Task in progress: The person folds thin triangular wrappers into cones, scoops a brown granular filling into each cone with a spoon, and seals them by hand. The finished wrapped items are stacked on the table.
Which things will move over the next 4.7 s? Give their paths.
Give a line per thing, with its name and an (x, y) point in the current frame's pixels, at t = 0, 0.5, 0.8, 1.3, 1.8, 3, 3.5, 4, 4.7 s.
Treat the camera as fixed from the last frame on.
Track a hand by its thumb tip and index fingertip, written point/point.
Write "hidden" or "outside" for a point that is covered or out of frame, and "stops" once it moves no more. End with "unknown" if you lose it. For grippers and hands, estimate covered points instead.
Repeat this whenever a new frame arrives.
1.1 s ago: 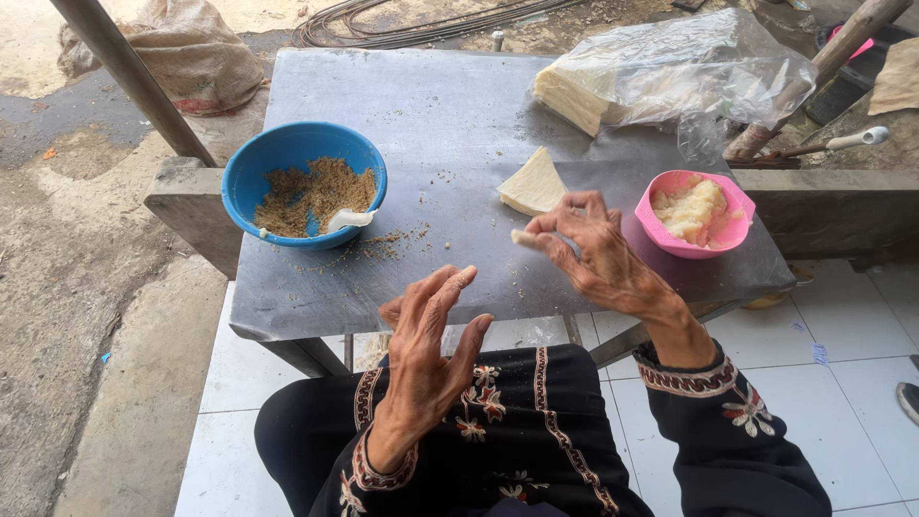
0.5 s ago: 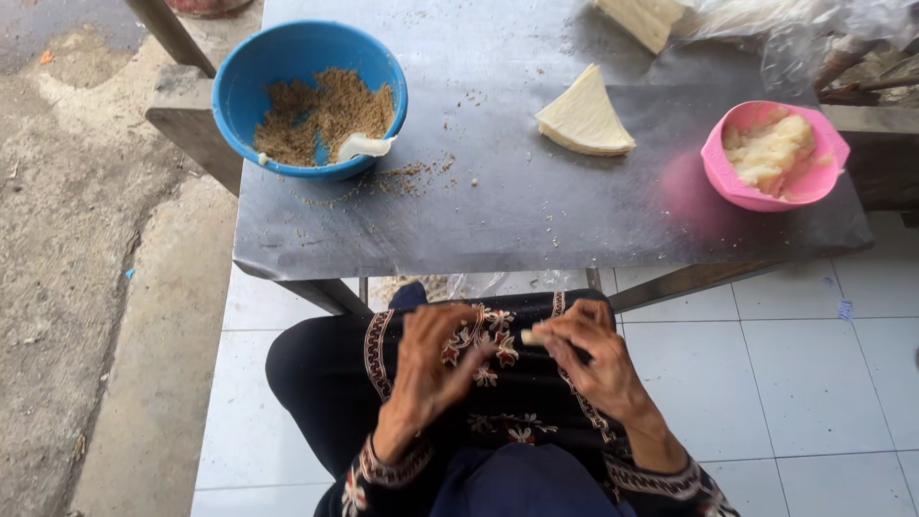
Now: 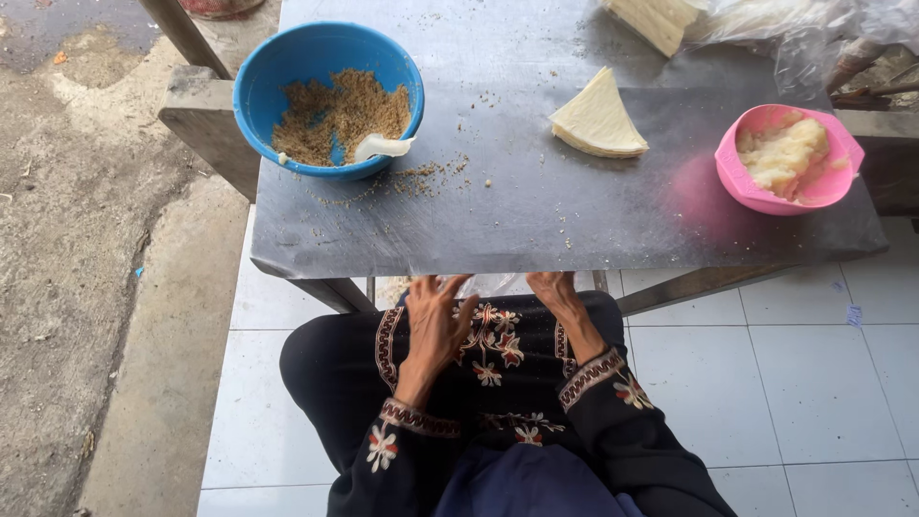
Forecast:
thin triangular wrapper: (597, 118) (597, 118) (597, 118) (594, 71) (628, 63) (631, 220) (603, 240) (604, 272) (709, 244)
thin triangular wrapper: hidden hidden hidden hidden hidden hidden (580, 261) (583, 285) (547, 258)
left hand: (479, 298)/(468, 274) (451, 276)/(449, 264) (465, 291)/(449, 271) (503, 311)/(492, 278) (515, 324)/(510, 287) (568, 226)/(558, 181) (579, 246)/(584, 223) (566, 254)/(590, 253) (504, 246)/(541, 244)
right hand: (535, 255)/(541, 271) (528, 255)/(540, 267) (618, 304)/(622, 296) (604, 113)/(611, 104) (665, 54)/(668, 55) (658, 215)/(635, 220) (630, 222)/(610, 213) (612, 248)/(621, 228) (772, 211)/(744, 202)

